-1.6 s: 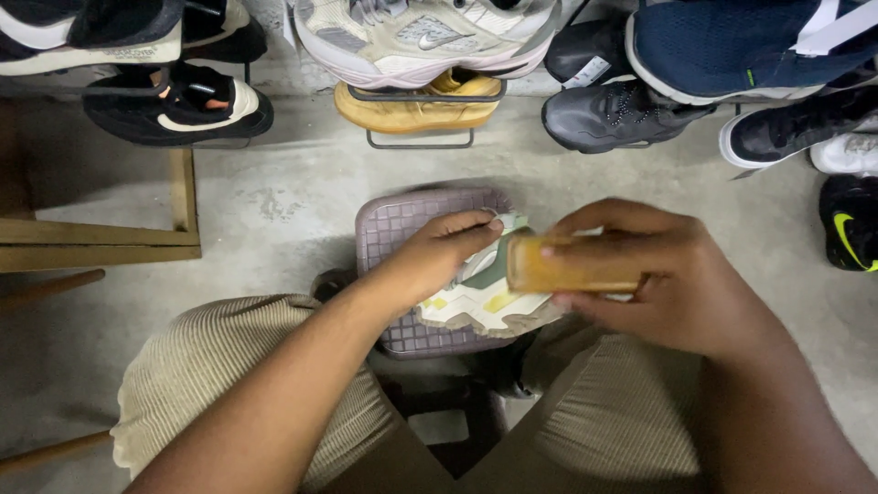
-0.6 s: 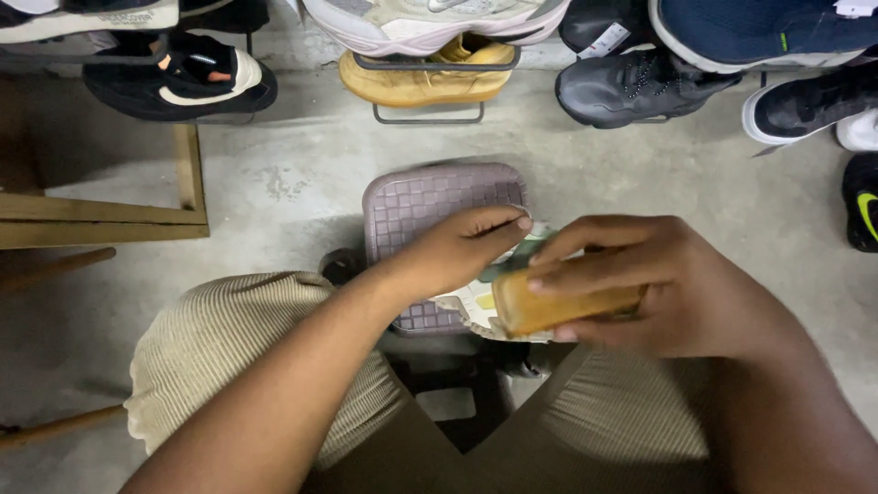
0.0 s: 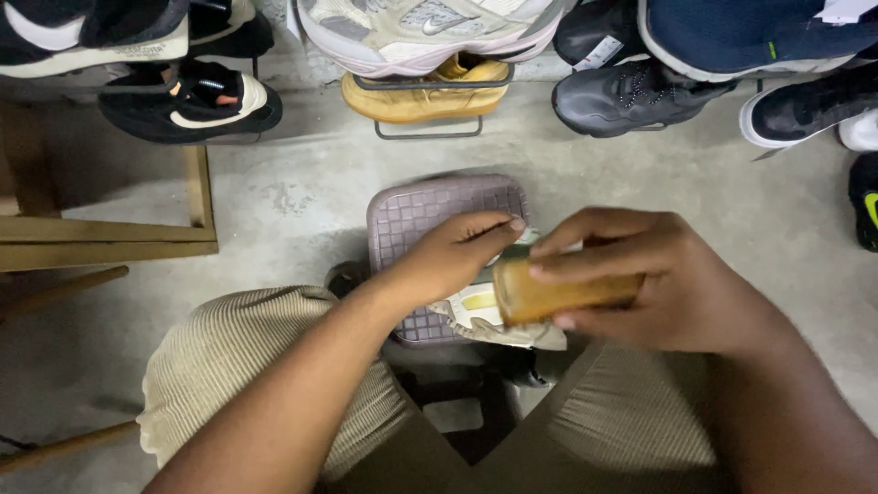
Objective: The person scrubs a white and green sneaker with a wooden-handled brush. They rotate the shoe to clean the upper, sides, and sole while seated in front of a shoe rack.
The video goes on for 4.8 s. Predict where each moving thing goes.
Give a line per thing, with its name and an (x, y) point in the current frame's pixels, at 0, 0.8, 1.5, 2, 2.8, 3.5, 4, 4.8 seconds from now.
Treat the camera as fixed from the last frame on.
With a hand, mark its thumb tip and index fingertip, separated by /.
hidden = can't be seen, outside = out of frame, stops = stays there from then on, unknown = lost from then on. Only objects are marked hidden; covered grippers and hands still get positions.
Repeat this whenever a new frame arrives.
white and green sneaker: (490, 291) (498, 288) (509, 290) (511, 293) (493, 286) (492, 288) (491, 290) (487, 296)
wooden-handled shoe brush: (568, 287) (570, 278) (581, 241) (581, 234) (576, 226) (568, 257) (563, 283) (556, 308)
left hand: (521, 224)/(533, 244) (502, 200)/(524, 242) (509, 207)/(535, 230) (507, 208)/(526, 227) (500, 204)/(520, 241) (503, 207)/(506, 248) (512, 206)/(512, 253) (518, 214)/(527, 224)
right hand: (561, 322)/(533, 270) (550, 317)/(538, 267) (560, 273)/(553, 225) (559, 262)/(562, 218) (555, 248)/(561, 201) (544, 292)/(538, 244) (544, 318)/(527, 268) (542, 342)/(515, 293)

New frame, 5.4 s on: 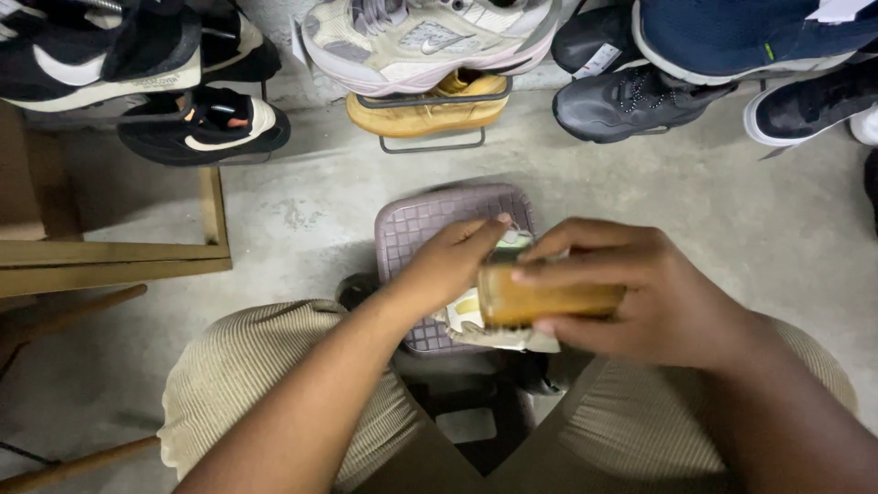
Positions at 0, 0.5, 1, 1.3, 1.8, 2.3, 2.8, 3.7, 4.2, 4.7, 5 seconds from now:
white and green sneaker: (487, 292) (473, 277) (476, 279) (481, 291) (496, 289) (489, 290) (490, 286) (488, 282) (477, 281) (470, 291) (471, 276)
wooden-handled shoe brush: (551, 294) (565, 277) (566, 286) (548, 274) (555, 256) (561, 230) (550, 247) (548, 233) (554, 249) (540, 257) (549, 256)
left hand: (508, 212)/(515, 241) (489, 204)/(503, 208) (494, 204)/(503, 224) (500, 205)/(499, 260) (493, 205)/(515, 244) (477, 198)/(507, 237) (441, 206)/(472, 238) (455, 217)/(481, 254) (438, 192)/(477, 209) (447, 195)/(469, 258) (434, 190)/(463, 244)
right hand: (541, 326)/(514, 273) (549, 311)/(533, 257) (552, 319)/(533, 266) (533, 313)/(519, 256) (537, 291)/(529, 240) (542, 256)/(542, 203) (544, 280)/(548, 222) (539, 262)/(549, 204) (537, 285)/(541, 233) (526, 300)/(521, 244) (537, 293)/(525, 238)

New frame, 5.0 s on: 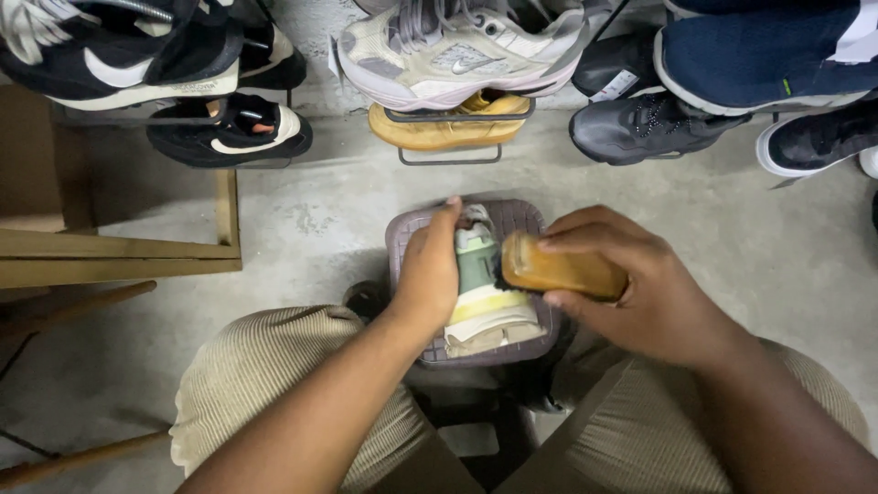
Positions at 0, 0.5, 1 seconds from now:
white and green sneaker: (483, 284) (474, 271) (459, 261)
wooden-handled shoe brush: (562, 268) (565, 289) (569, 277)
left hand: (451, 199)/(476, 253) (441, 195)/(471, 247) (406, 187)/(435, 242)
right hand: (549, 303)/(540, 249) (551, 315)/(530, 266) (553, 308)/(541, 253)

